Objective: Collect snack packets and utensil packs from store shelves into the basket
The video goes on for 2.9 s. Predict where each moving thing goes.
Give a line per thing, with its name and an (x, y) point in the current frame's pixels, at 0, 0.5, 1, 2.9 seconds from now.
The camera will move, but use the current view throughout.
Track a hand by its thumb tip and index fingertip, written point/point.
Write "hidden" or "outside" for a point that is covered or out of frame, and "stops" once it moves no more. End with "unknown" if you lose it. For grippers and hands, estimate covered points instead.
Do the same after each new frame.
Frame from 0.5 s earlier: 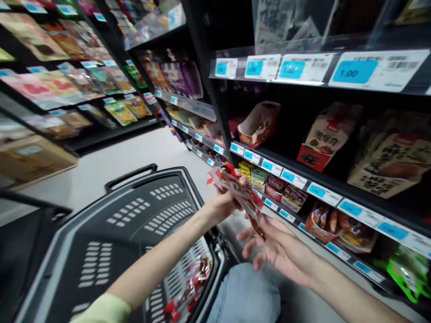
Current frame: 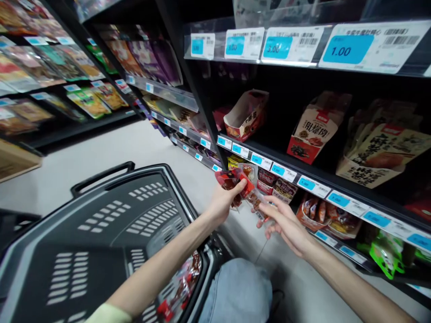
bunch of red and clear snack packets: (241, 188) (252, 189) (254, 190) (247, 204)
left hand: (249, 178)/(242, 183) (254, 186)/(251, 183) (260, 193)/(255, 189) (243, 175)/(259, 187)
right hand: (259, 203)/(258, 200) (264, 201)/(264, 202) (271, 197)/(266, 193) (260, 211)/(256, 206)

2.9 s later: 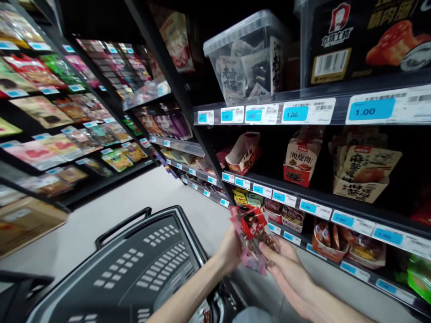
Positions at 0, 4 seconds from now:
left hand: (244, 207)/(261, 216) outside
right hand: (262, 241)/(260, 236) (251, 274)/(251, 268)

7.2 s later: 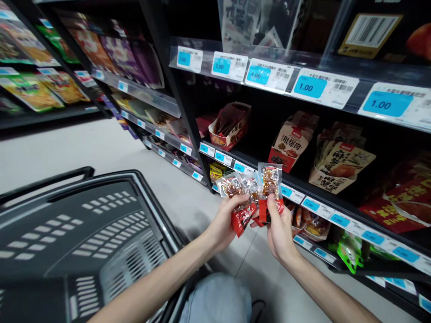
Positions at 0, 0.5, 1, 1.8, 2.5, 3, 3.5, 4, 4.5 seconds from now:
bunch of red and clear snack packets: (251, 197) (252, 198) (263, 201) (228, 163) (217, 109) (233, 124) (231, 120) stops
left hand: (252, 196)/(250, 196) (250, 191)/(242, 183) (249, 194)/(244, 185) (251, 165)/(241, 157) (226, 112)/(217, 95) (244, 117)/(232, 104) (178, 133)/(182, 136) unknown
right hand: (269, 195)/(259, 210) (262, 202)/(257, 212) (280, 197)/(274, 194) (244, 179)/(241, 171) (231, 177)/(231, 158) (228, 190)/(224, 174) (224, 189)/(218, 178) (218, 214)/(212, 201) (226, 216)/(219, 206)

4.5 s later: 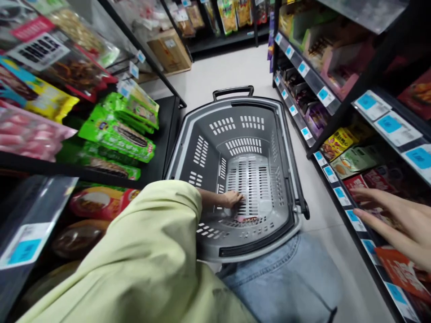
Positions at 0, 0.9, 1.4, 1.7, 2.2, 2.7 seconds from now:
red and clear snack packet: (237, 205) (254, 206) (335, 208) hidden hidden hidden
red and clear snack packet: (248, 220) (255, 207) (306, 209) outside hidden hidden
left hand: (234, 206)/(238, 202) (247, 208)/(250, 206) unknown
right hand: (362, 211)/(350, 191) (353, 210)/(342, 193) (368, 197)/(360, 171) outside/(412, 171) outside unknown

